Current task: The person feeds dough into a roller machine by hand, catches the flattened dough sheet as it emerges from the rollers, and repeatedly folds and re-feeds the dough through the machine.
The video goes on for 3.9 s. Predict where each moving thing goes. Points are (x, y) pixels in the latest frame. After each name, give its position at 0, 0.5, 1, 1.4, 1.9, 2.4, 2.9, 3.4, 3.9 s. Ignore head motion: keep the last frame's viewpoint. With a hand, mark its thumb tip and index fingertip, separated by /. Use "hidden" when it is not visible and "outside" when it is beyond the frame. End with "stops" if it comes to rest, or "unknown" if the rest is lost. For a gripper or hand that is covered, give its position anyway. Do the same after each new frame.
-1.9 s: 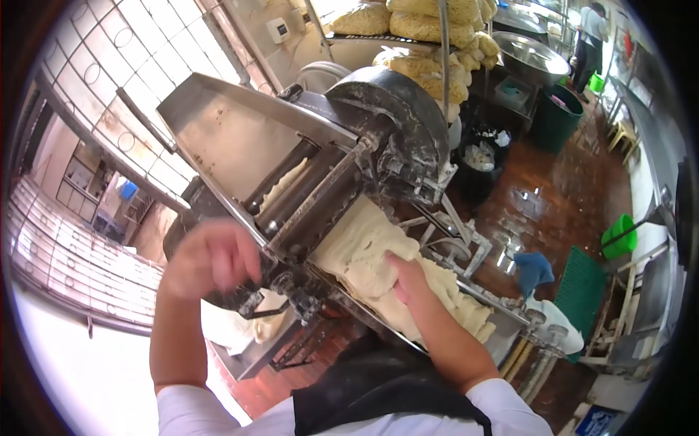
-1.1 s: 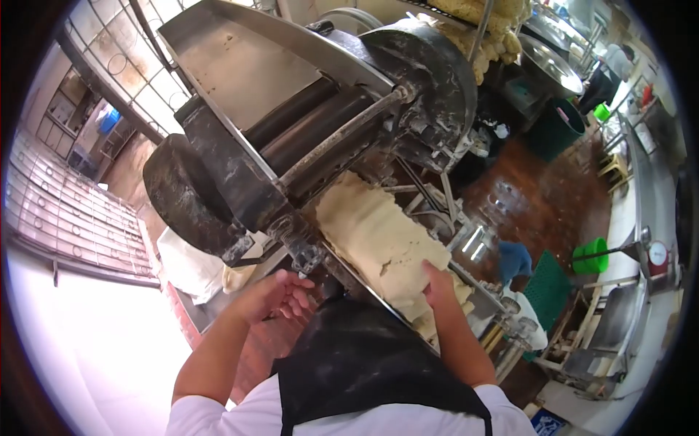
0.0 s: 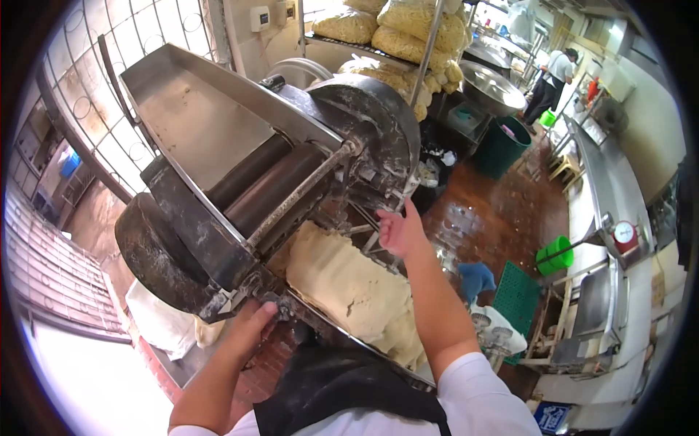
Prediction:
smooth pale dough sheet: (344, 283) (344, 283) (344, 283) (342, 278) (332, 265) (348, 290) (372, 303) (385, 305) (403, 319)
floury metal adjustment knob: (391, 198) (386, 185) stops
left hand: (271, 305)/(276, 310) (275, 323)/(288, 289) (264, 294)/(297, 285) (295, 285)/(301, 292) (332, 306)/(346, 305) (301, 274)/(322, 261) (315, 288)/(325, 285) (326, 280)/(337, 274) (369, 348)/(363, 344)
right hand: (400, 199)/(378, 213) (392, 197)/(392, 176) (406, 261)/(410, 257) (381, 299)/(380, 302) (351, 248)/(352, 246) (414, 311)/(410, 304) (433, 333)/(429, 328) (427, 336)/(424, 331) (457, 355)/(463, 352)

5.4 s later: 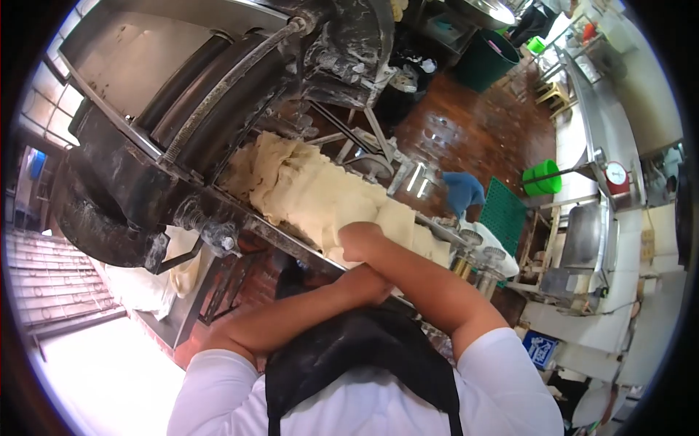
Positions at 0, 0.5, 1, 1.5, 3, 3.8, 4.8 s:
smooth pale dough sheet: (382, 229) (358, 193) (407, 254) (410, 258) (404, 261) (458, 261) hidden
left hand: (392, 289)/(400, 279) (320, 202)/(334, 220) (398, 232)/(384, 208) (364, 247)/(349, 243) (371, 254)/(364, 244) (453, 255)/(449, 234) unknown
right hand: (345, 261)/(352, 245) (379, 217)/(387, 208) (412, 279)/(403, 276) (435, 296)/(436, 294) (437, 274)/(449, 268) (479, 280)/(475, 267) unknown

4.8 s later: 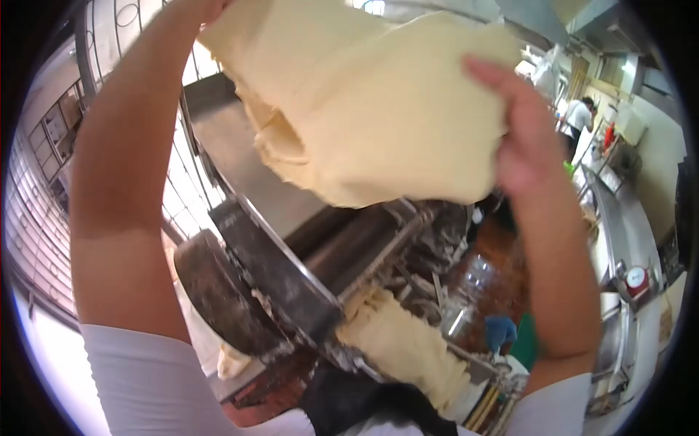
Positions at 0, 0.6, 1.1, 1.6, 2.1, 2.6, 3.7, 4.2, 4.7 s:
smooth pale dough sheet: hidden (286, 180) (304, 193) (301, 198) (305, 203) (303, 208) (403, 316) (419, 331) (420, 339)

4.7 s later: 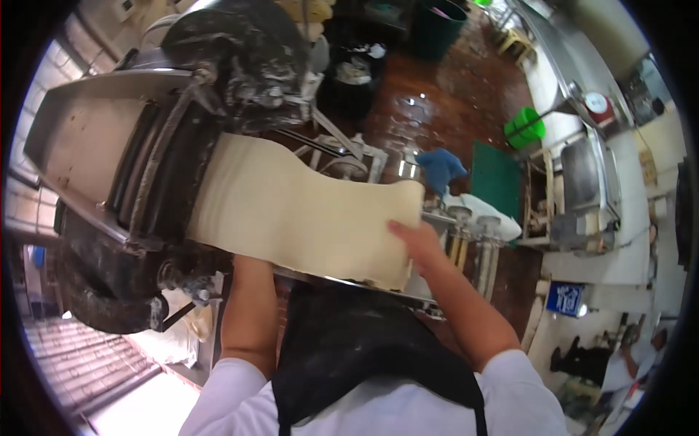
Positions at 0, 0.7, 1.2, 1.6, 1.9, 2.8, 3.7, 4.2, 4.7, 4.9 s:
smooth pale dough sheet: (311, 218) (452, 252) (443, 256) stops
ragged pale dough sheet: (314, 222) (314, 222) (314, 222) (314, 222) (312, 221) (322, 223) (324, 227) (313, 224) (314, 226) (291, 225)
left hand: (241, 193)/(237, 193) (419, 291)/(424, 255) (355, 263)/(338, 219) (318, 235)/(296, 210) (331, 253)/(309, 211) (334, 254)/(309, 215) (345, 265)/(320, 220) (298, 229)/(285, 206) (291, 221)/(283, 203) (266, 212)/(268, 203)
right hand: (390, 226)/(388, 223) (479, 253)/(460, 246) (405, 243)/(407, 238) (344, 221)/(354, 227) (340, 222)/(357, 216) (323, 238)/(329, 223) (342, 242)/(351, 219) (294, 228)/(300, 218) (323, 245)/(334, 242) (281, 223)/(287, 223)

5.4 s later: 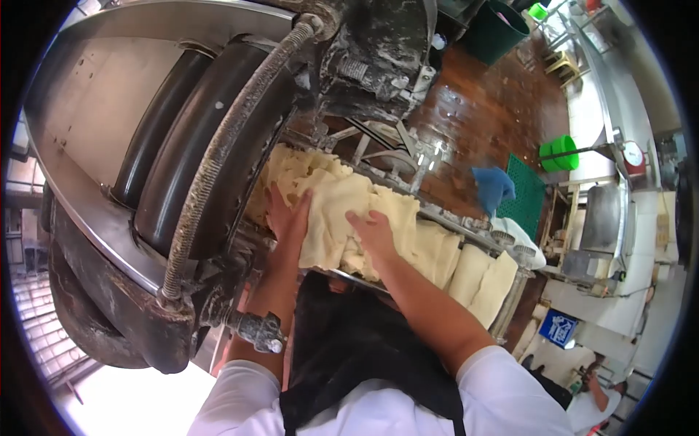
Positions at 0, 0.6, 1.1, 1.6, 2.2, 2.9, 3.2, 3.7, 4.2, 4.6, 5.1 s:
ragged pale dough sheet: (333, 218) (325, 212) (384, 237) (405, 242) (540, 293) hidden (82, 104) (78, 100) (87, 87) (84, 90) (95, 107)
left hand: (305, 192)/(276, 185) (298, 200)/(305, 201) (363, 223)/(368, 229) (394, 233)/(373, 217) (510, 282)/(506, 235) unknown
right hand: (349, 215)/(363, 215) (322, 210)/(325, 199) (392, 233)/(382, 231) (417, 238)/(399, 236) (559, 284)/(531, 247) unknown

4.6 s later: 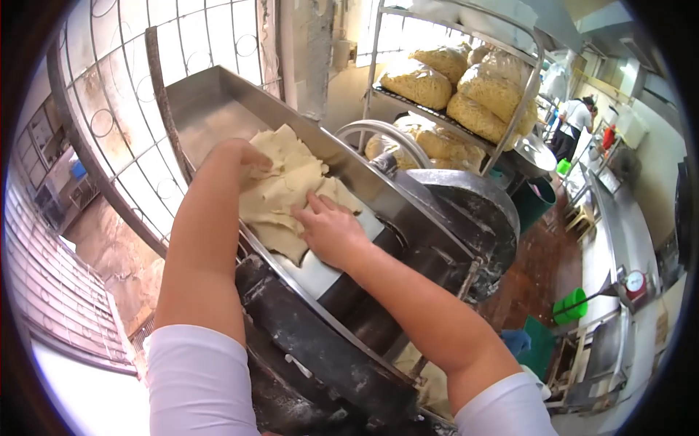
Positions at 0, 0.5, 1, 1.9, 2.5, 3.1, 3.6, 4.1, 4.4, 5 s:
ragged pale dough sheet: (286, 191) (343, 240) (345, 245) (337, 254) (424, 346) (455, 364) (465, 357) (502, 286) (427, 235) (378, 276)
left hand: (265, 169)/(246, 162) (295, 218)/(295, 212) (331, 233)/(310, 235) (362, 237)/(346, 234) (412, 411)/(414, 409) unknown
right hand: (307, 237)/(297, 211) (421, 255)/(414, 235) (471, 331)/(462, 326) (382, 306)/(368, 306) (443, 346)/(434, 340) (494, 375)/(486, 367) (500, 374)/(481, 378) (518, 339)/(488, 336) (487, 330)/(458, 322) (460, 327)/(455, 307)

